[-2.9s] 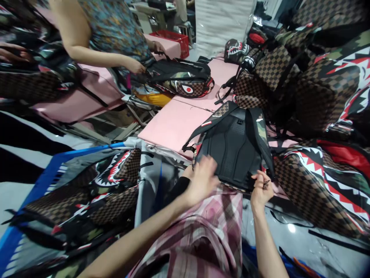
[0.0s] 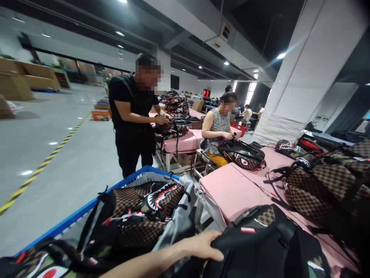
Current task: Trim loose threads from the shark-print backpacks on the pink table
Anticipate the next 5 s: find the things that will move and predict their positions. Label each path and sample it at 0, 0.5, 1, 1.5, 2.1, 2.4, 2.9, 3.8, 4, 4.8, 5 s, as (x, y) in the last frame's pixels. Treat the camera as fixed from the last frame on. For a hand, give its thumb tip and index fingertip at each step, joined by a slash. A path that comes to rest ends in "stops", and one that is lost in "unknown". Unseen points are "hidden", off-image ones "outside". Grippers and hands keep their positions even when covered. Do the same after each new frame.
shark-print checkered backpack with black padded back: (269, 247) (266, 277) outside (267, 277) (277, 277) (280, 273) (281, 268) (275, 275) (274, 276) outside outside
small black thread snips: hidden hidden hidden hidden (286, 277) (280, 273) (278, 267) (281, 240) (283, 253) outside outside
left hand: (223, 262)/(224, 246) (138, 176)/(146, 168) (196, 180)/(196, 170) (254, 243)/(259, 232) (265, 259)/(261, 261) (265, 254)/(267, 260) (263, 240)/(264, 249) (268, 246)/(266, 254) (261, 235)/(258, 247) (201, 224)/(200, 218) (216, 231)/(217, 225)

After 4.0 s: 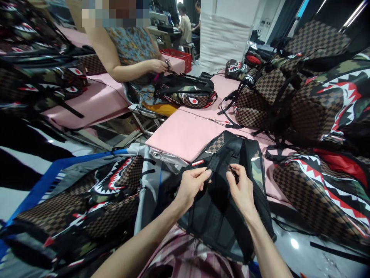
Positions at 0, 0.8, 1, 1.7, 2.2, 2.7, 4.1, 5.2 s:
shark-print checkered backpack with black padded back: (225, 195) (226, 188) (222, 190) (221, 192) (222, 186) (221, 187) (222, 190) (222, 184)
small black thread snips: (233, 171) (288, 222) (281, 223) (225, 197) (185, 179) (185, 179) (195, 176) (199, 168)
left hand: (212, 171)/(212, 180) (158, 186)/(156, 181) (175, 183)/(177, 176) (171, 162)/(183, 161) (171, 166)/(183, 163) (170, 166)/(181, 164) (183, 166)/(193, 171) (184, 167)/(188, 179)
right hand: (227, 173)/(228, 166) (274, 215)/(279, 210) (269, 219)/(274, 212) (252, 208)/(259, 198) (186, 182)/(188, 181) (190, 180)/(189, 180) (195, 178)/(197, 172) (193, 169)/(194, 172)

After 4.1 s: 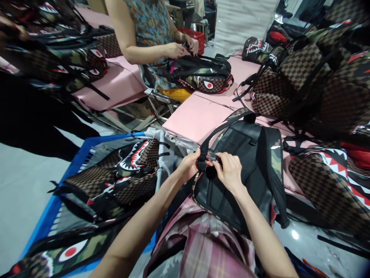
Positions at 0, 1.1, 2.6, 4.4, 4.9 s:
shark-print checkered backpack with black padded back: (240, 174) (241, 168) (247, 140) (247, 163) (244, 168)
small black thread snips: (214, 158) (218, 151) hidden hidden hidden
left hand: (202, 148)/(212, 153) (203, 148)/(207, 160) (217, 175)/(207, 181) (249, 140)/(256, 135) (249, 156)/(251, 155)
right hand: (214, 161)/(215, 155) (212, 151)/(213, 155) unknown

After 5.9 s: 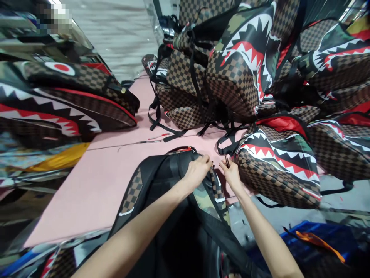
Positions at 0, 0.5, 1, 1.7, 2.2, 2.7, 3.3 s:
shark-print checkered backpack with black padded back: (173, 216) (178, 216) (182, 214) (180, 224) (165, 264) (158, 273) (156, 276)
small black thread snips: (227, 162) (222, 170) (217, 167) hidden hidden hidden (223, 161)
left hand: (209, 168)/(212, 168) (205, 160)/(208, 164) (206, 157)/(209, 160) (196, 183)/(202, 180) (170, 218)/(170, 218) (158, 225)/(167, 215) (78, 204)/(87, 192)
right hand: (221, 162)/(222, 167) (222, 172)/(223, 168) (219, 168)/(218, 167) (246, 179)/(247, 175) (205, 197)/(198, 190) (196, 200)/(203, 199) (210, 163)/(216, 165)

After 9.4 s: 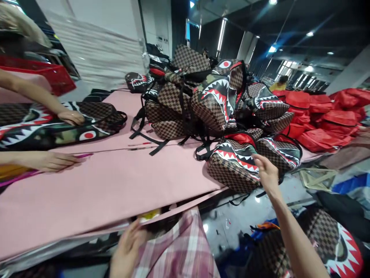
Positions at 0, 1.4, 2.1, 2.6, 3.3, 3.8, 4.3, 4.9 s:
shark-print checkered backpack with open red-lined top: (237, 162) (144, 232) (153, 236) (142, 178) (110, 236) (112, 221) (129, 204) (133, 187)
small black thread snips: hidden (196, 231) (199, 221) (179, 196) (155, 163) (160, 159) (175, 156) (168, 152)
black and silver pen: (138, 148) (138, 148) (138, 148) (138, 148) (138, 148) (138, 148) (138, 148) (129, 147)
right hand: (249, 167)/(246, 164) (192, 232)/(193, 226) (185, 221)/(187, 217) (52, 201)/(59, 182) (142, 166)/(152, 170) (147, 163)/(159, 168) (176, 157)/(178, 154) (130, 148)/(131, 145)

